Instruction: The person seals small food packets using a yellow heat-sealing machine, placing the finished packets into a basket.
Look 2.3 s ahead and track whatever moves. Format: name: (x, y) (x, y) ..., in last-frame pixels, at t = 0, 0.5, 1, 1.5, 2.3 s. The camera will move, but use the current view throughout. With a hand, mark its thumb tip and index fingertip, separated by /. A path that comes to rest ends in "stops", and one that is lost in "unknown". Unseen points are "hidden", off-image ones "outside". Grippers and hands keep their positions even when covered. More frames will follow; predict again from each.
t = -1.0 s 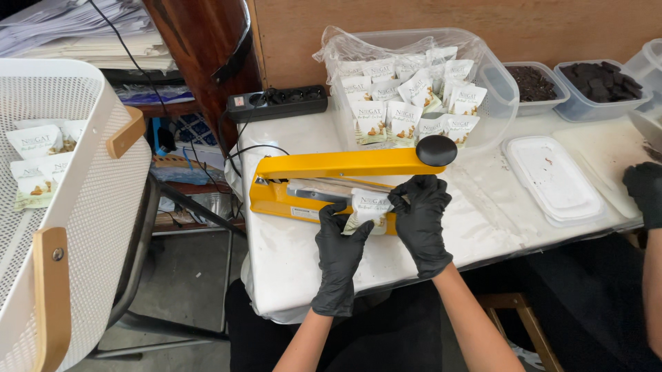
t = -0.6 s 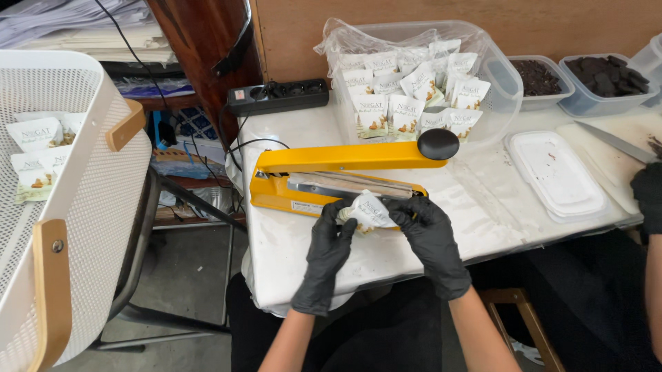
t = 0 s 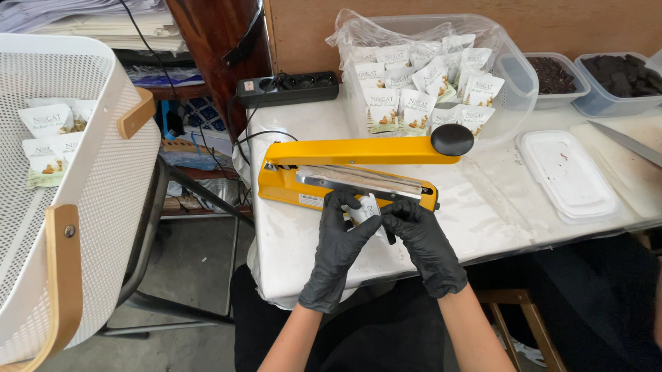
small white nougat packet: (366, 214) (365, 215) (360, 217) (362, 219) (351, 221)
left hand: (380, 217)/(357, 209) (371, 208)/(353, 206) (368, 209)/(349, 206) (368, 206)/(351, 202) (347, 200)/(343, 196)
right hand: (372, 210)/(369, 217) (363, 220)/(372, 212) (363, 221)/(370, 218) (372, 213)/(376, 214) (356, 220)/(360, 211)

